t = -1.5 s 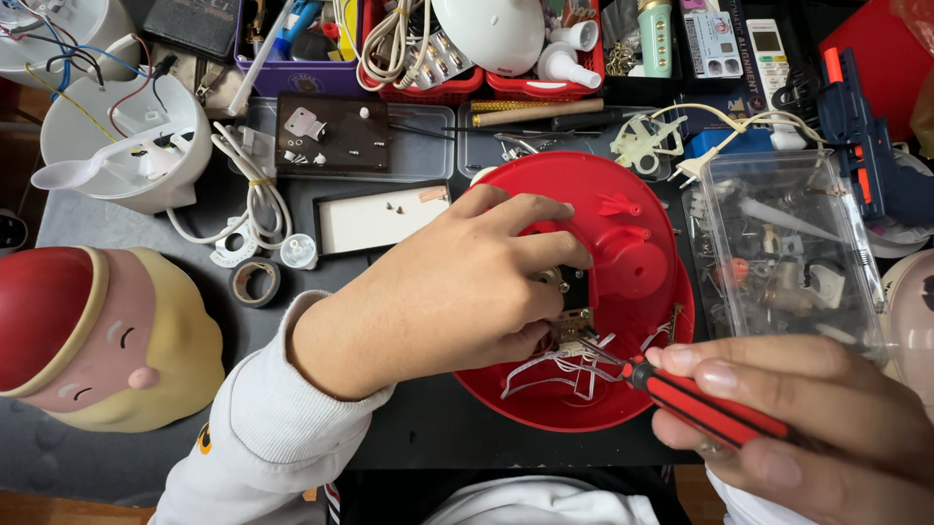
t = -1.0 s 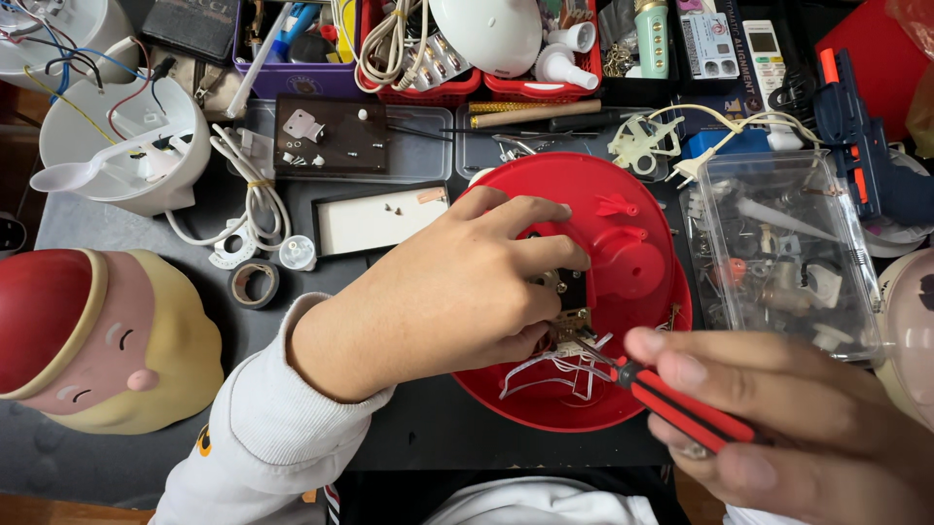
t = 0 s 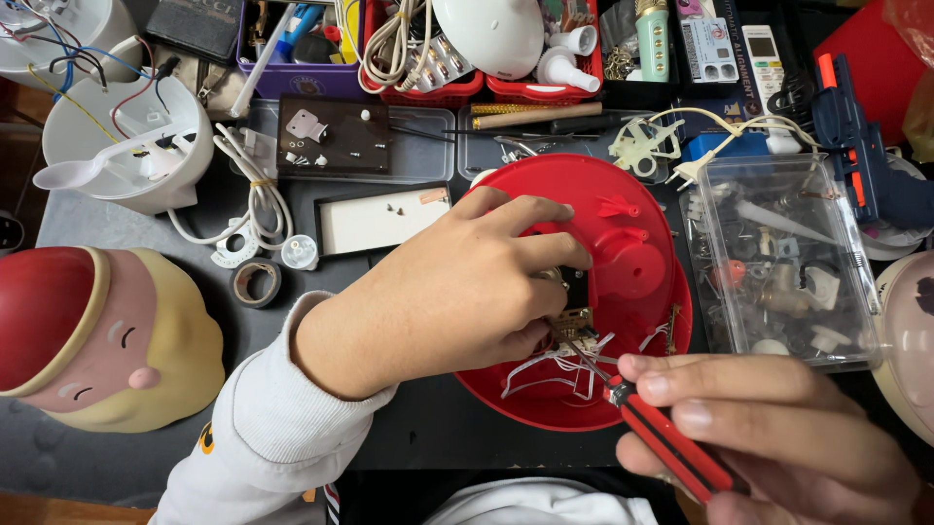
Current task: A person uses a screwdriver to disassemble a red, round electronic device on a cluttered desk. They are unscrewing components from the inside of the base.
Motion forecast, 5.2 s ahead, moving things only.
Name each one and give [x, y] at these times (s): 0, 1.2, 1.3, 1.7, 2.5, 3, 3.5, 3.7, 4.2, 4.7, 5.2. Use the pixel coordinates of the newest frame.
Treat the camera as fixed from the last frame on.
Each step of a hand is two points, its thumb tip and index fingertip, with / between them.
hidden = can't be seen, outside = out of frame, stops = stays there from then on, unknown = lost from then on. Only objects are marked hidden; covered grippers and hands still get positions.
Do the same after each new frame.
red and black screwdriver: [652, 424] [664, 409] [668, 407] [674, 399] [676, 406] [736, 411] [701, 403] [695, 400] [660, 415] [645, 427] [648, 421]
right hand: [691, 501]/[690, 416] [658, 463]/[675, 447] [663, 455]/[703, 454] [672, 451]/[720, 444] [692, 471]/[693, 383] [770, 423]/[713, 365] [689, 464]/[752, 428] [682, 447]/[761, 446] [715, 467]/[670, 385] [675, 500]/[690, 502] [666, 502]/[701, 490]

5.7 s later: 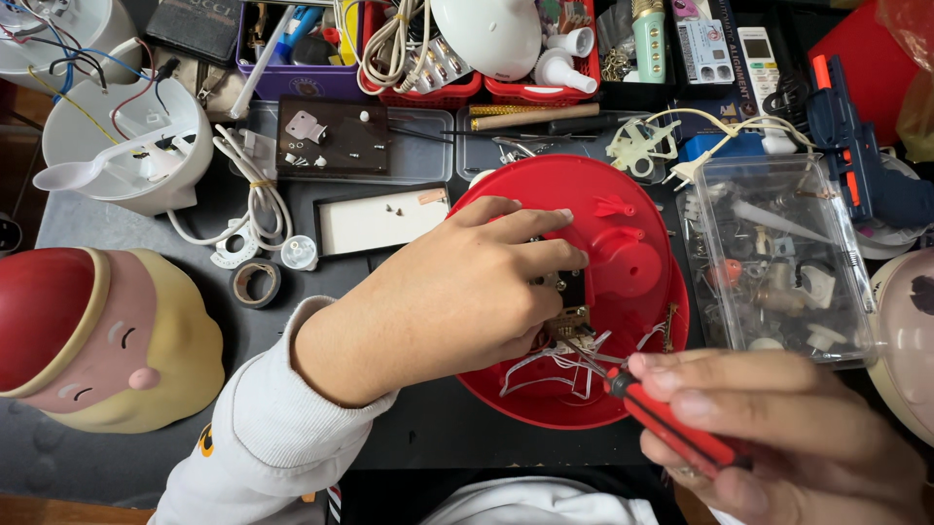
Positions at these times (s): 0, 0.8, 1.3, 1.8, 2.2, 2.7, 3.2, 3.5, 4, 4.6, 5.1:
red and black screwdriver: [654, 413] [651, 425] [652, 411] [796, 404] [790, 407] [787, 401] [774, 408] [770, 407] [777, 405] [767, 411] [720, 426]
left hand: [546, 312]/[529, 316] [545, 314]/[532, 318] [544, 314]/[542, 308] [544, 311]/[541, 320] [547, 326]/[568, 332] [539, 280]/[524, 296] [555, 293]/[519, 318] [552, 298]/[524, 326] [551, 307]/[522, 333] [545, 302]/[514, 333] [555, 305]/[524, 328]
right hand: [679, 462]/[680, 400] [665, 491]/[674, 424] [677, 472]/[673, 400] [792, 364]/[755, 375] [829, 439]/[826, 370] [826, 424]/[790, 358] [787, 446]/[818, 379] [802, 469]/[808, 382] [694, 373]/[671, 246] [780, 402]/[697, 346] [739, 487]/[747, 404]

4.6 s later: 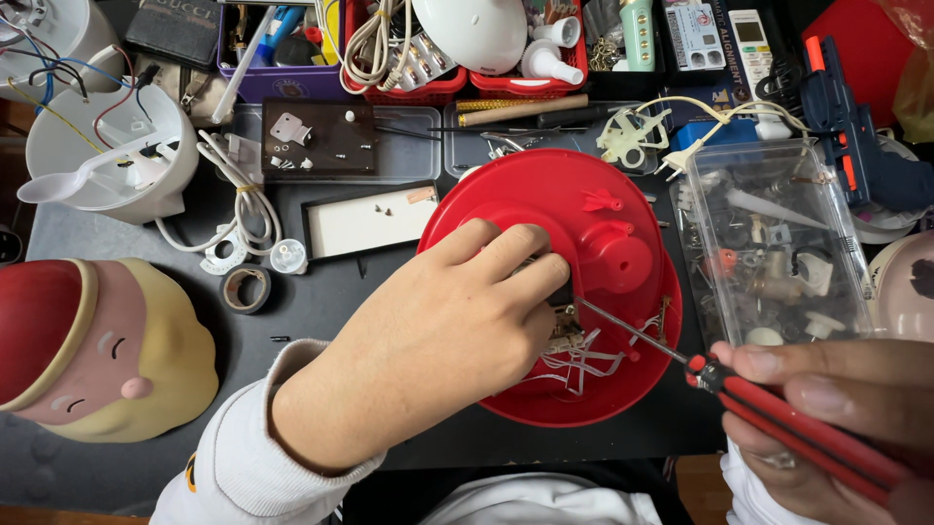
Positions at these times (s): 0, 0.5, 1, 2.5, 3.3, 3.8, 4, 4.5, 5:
red and black screwdriver: [762, 405] [712, 422] [671, 426] [611, 465] [619, 457] [634, 444] [647, 432] [636, 441] [615, 458]
left hand: [533, 301]/[502, 333] [543, 303]/[512, 327] [528, 308]/[509, 332] [524, 315]/[519, 324] [521, 313]/[517, 324] [524, 313]/[522, 326] [520, 310]/[519, 325] stops
right hand: [774, 395]/[691, 340] [733, 484]/[739, 400] [722, 492]/[682, 403] [614, 495]/[610, 457] [643, 502]/[625, 444] [637, 478]/[620, 428] [657, 451]/[635, 407] [636, 487]/[637, 411] [605, 481]/[601, 441]

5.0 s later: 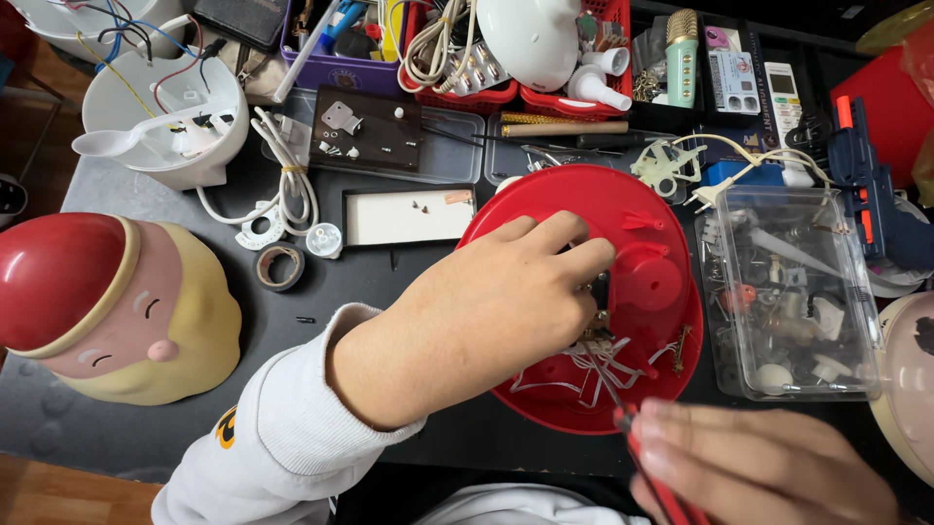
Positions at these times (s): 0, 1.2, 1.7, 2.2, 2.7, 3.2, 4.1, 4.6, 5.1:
red and black screwdriver: [649, 467] [689, 453] [694, 453] [653, 467] [692, 453] [662, 460] [631, 417] [629, 449] [645, 438]
left hand: [557, 314]/[553, 328] [568, 293]/[567, 301] [580, 297]/[568, 302] [569, 295]/[561, 304] [559, 303]/[552, 320] [556, 304]/[547, 323] [565, 301]/[556, 312] stops
right hand: [635, 489]/[640, 448] [685, 484]/[682, 444] [695, 509]/[680, 447] [664, 498]/[648, 465] [701, 499]/[697, 418] [650, 485]/[663, 425] [646, 484]/[643, 436] [622, 487]/[648, 423] [645, 462]/[656, 410]

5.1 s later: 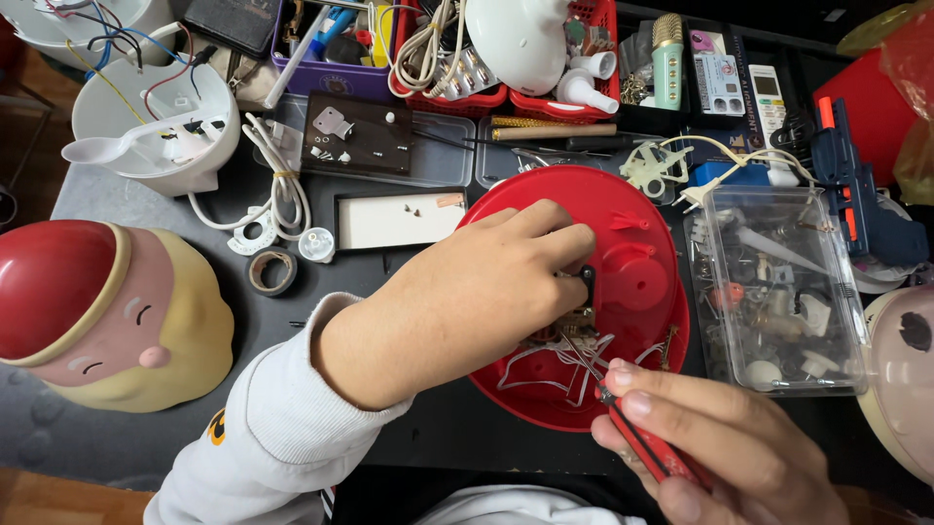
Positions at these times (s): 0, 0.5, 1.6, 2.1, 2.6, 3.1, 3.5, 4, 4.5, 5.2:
red and black screwdriver: [636, 433] [625, 392] [623, 391] [649, 422] [690, 424] [676, 423] [680, 414] [687, 419] [681, 423] [698, 399]
left hand: [554, 296]/[543, 312] [551, 282]/[585, 264] [559, 301]/[589, 257] [563, 306]/[593, 257] stops
right hand: [637, 456]/[647, 405] [617, 414]/[641, 378] [577, 411]/[647, 397] [677, 475]/[653, 401] [695, 473]/[689, 403] [714, 489]/[688, 411] [689, 465]/[689, 393] [666, 469]/[718, 415] [707, 492]/[700, 411] [671, 423]/[766, 401]

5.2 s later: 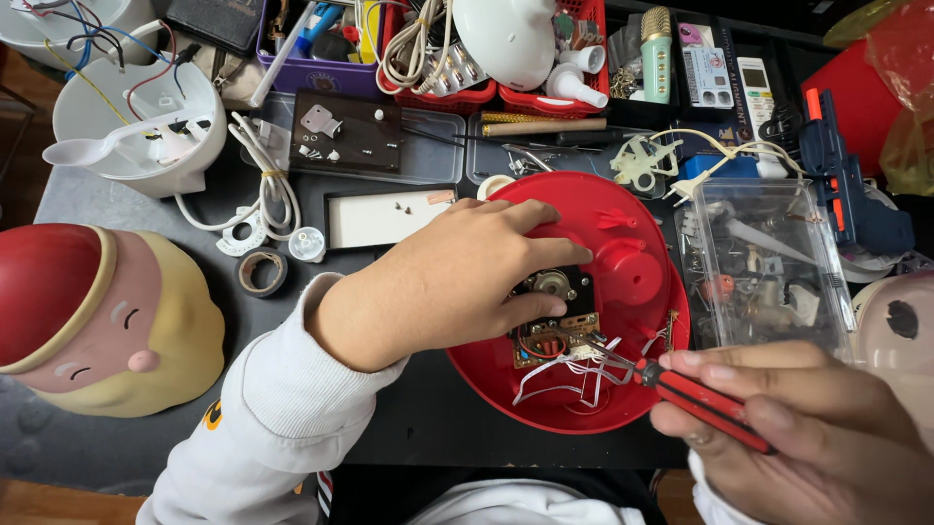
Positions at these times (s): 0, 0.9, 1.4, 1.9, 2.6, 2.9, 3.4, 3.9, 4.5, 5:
red and black screwdriver: [689, 395] [668, 414] [663, 425] [666, 410] [670, 407] [673, 420] [669, 407] [671, 418] [684, 408] [684, 409]
right hand: [663, 419]/[755, 396] [690, 467]/[712, 445] [676, 501]/[704, 464] [696, 469]/[688, 457] [678, 450]/[690, 406] [682, 491]/[656, 451] [682, 450]/[668, 426] [685, 468]/[666, 442] [691, 445]/[716, 419] [682, 447]/[717, 425]

